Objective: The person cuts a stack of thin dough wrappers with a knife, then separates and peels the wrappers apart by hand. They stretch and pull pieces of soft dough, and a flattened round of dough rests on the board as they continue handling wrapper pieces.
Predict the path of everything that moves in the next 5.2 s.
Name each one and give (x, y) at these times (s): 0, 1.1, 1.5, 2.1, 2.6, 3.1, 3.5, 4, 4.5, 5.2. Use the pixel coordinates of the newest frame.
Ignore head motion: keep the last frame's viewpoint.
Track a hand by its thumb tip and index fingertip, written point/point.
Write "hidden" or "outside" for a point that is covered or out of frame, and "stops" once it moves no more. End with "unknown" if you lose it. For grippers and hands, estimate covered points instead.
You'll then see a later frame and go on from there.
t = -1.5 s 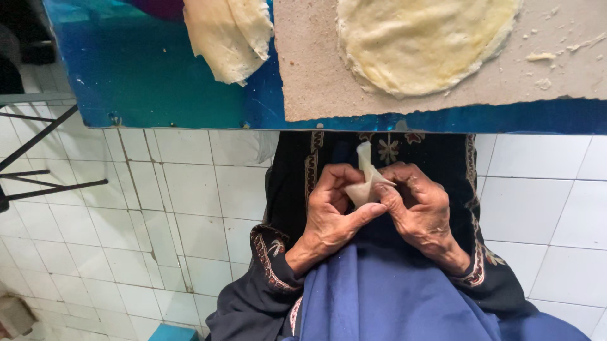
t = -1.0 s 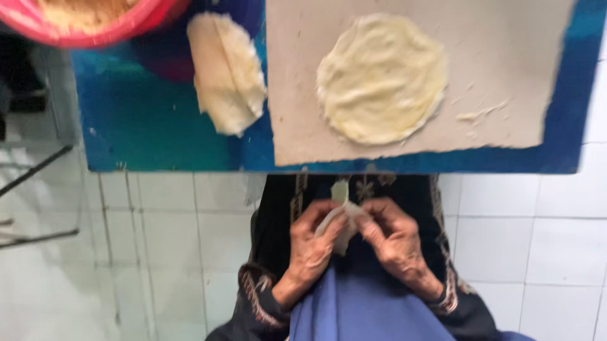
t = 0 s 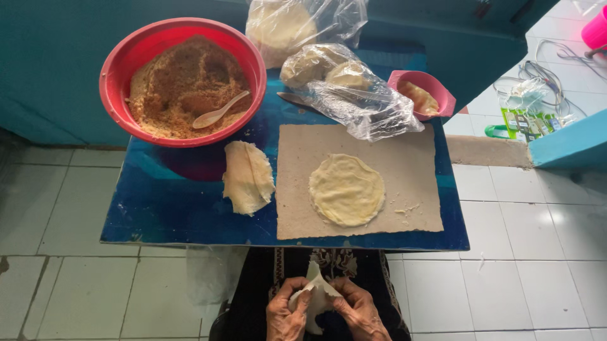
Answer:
left hand: (313, 287)/(312, 282) (318, 289)/(319, 287) (325, 298)/(315, 286) (323, 291)/(318, 285) (319, 294)/(315, 287) (319, 293)/(316, 289) (319, 297)/(314, 291) (306, 286)/(305, 284) (312, 290)/(313, 283) (321, 302)/(316, 295)

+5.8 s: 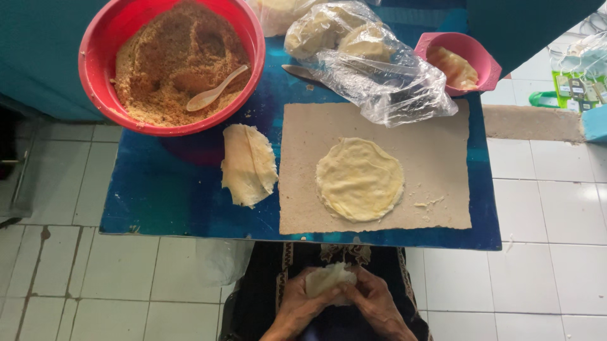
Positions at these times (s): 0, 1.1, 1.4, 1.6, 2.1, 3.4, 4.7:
thin round dough wrapper: (331, 280) (332, 283) (318, 275) (321, 288) (324, 293) (318, 283) (284, 282)
thin round dough wrapper: hidden hidden (351, 293) (350, 294) (350, 298) (369, 290) (443, 260)
left hand: (337, 288)/(332, 273) (327, 280)/(325, 273) (319, 284)/(311, 267) (329, 293)/(321, 273) (333, 305)/(327, 290) (307, 275)/(306, 272) (281, 278)/(283, 273)
right hand: (342, 285)/(338, 273) (347, 291)/(345, 287) (356, 290)/(353, 287) (357, 294)/(352, 286) (348, 303)/(343, 287) (381, 288)/(370, 282) (468, 255)/(457, 239)

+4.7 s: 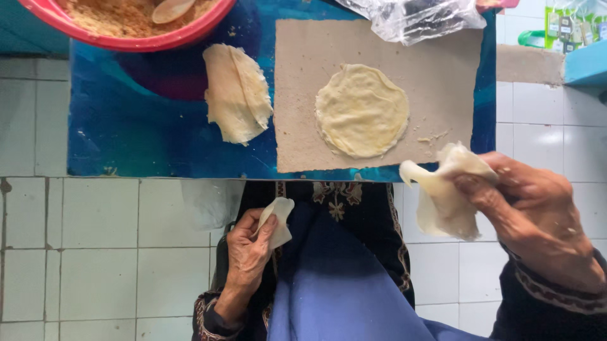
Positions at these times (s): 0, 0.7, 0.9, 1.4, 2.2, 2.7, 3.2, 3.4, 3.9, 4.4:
thin round dough wrapper: (277, 222) (275, 221) (271, 222) (270, 225) (302, 231) (331, 229) (336, 234) (342, 223) (351, 246) (345, 250)
thin round dough wrapper: (448, 191) (350, 109) (361, 107) stops
left hand: (274, 218)/(275, 213) (268, 218)/(272, 215) (268, 217)/(270, 215) (267, 221)/(270, 217) (293, 226)/(299, 222) (296, 207)/(316, 199) (307, 220)/(322, 207) (327, 242)/(333, 225) (359, 275)/(380, 251) (352, 282)/(360, 268)
right hand: (468, 186)/(457, 172) (397, 91)/(395, 92) (407, 91)/(405, 93) (387, 139)/(388, 130) (344, 225)/(342, 182) (365, 223)/(345, 213) (376, 219)/(363, 218) (361, 226)/(366, 198) (357, 256)/(352, 225) (377, 252)/(353, 221)

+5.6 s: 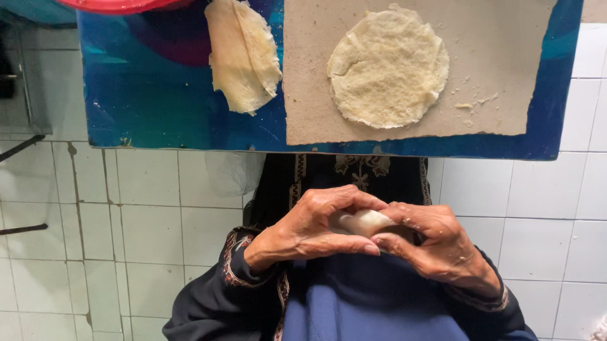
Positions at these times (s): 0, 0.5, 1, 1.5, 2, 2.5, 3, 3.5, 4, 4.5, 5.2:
thin round dough wrapper: (365, 223) (369, 211) (370, 211) (370, 220) outside (398, 96) (396, 68) (381, 60) stops
folded ragged dough wrapper: (243, 56) (243, 56) (243, 56) (243, 56) (243, 56) (243, 56) (243, 56) (243, 56) (230, 48) (329, 169) (252, 144)
left hand: (374, 254)/(384, 209) (357, 212)/(362, 200) (349, 196)/(352, 188) (346, 222)/(347, 210) (387, 10)/outside (349, 106)/(360, 104) (350, 129)/(359, 112) (332, 101)/(321, 56) (231, 53)/(214, 43) (326, 160)/(333, 139) (294, 141)/(295, 105)
right hand: (378, 241)/(375, 224) (388, 229)/(383, 218) (404, 203)/(388, 199) (400, 232)/(395, 216) (458, 5)/(478, 4) (433, 105)/(423, 96) (433, 114)/(421, 106) (407, 81)/(418, 61) (432, 71)/(447, 57) (328, 190)/(349, 128) (309, 149)/(303, 138)

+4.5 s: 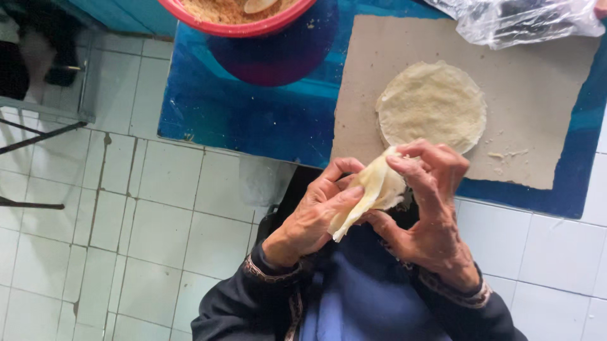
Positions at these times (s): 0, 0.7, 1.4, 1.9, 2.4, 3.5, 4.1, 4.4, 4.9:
folded ragged dough wrapper: (372, 191) (309, 158) (355, 172) (368, 177) (372, 168) (443, 156) (418, 175) (431, 177) (434, 183)
left hand: (360, 186)/(369, 168) (335, 164)/(339, 133) (358, 184)/(362, 136) (361, 176)/(370, 148) (342, 165)/(352, 145) (381, 153)/(384, 144) (369, 196)/(373, 185) (382, 216)/(388, 170) (358, 191)/(354, 186)
right hand: (362, 212)/(393, 159) (349, 173)/(346, 162) (385, 173)/(375, 172) (411, 161)/(398, 156) (431, 154)/(431, 139) (500, 137)/(492, 127) (408, 194)/(438, 142) (424, 200)/(457, 155) (440, 201)/(465, 163)

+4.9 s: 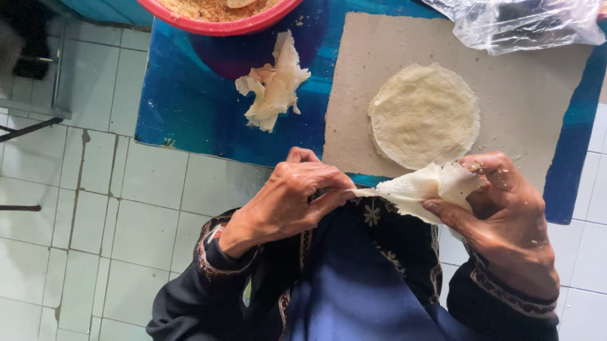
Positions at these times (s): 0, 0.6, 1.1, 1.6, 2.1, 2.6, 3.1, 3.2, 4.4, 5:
folded ragged dough wrapper: (427, 190) (433, 184) (428, 183) (417, 177) (406, 181) (394, 190) (392, 197) (391, 198) (396, 187) (430, 121)
left hand: (350, 197)/(345, 192) (290, 96)/(291, 77) (403, 183)/(414, 141) (401, 168)/(400, 152) (413, 203)/(402, 165) (401, 208)/(394, 171) (396, 226)/(392, 178) (396, 225)/(395, 178) (395, 188)/(393, 175) (424, 95)/(419, 81)
right hand: (432, 206)/(457, 168) (441, 200)/(453, 157) (451, 186)/(441, 170) (456, 171)/(461, 157) (446, 173)/(449, 163) (434, 188)/(422, 165) (415, 210)/(425, 176) (415, 210)/(424, 176) (426, 196)/(420, 186) (466, 97)/(467, 92)

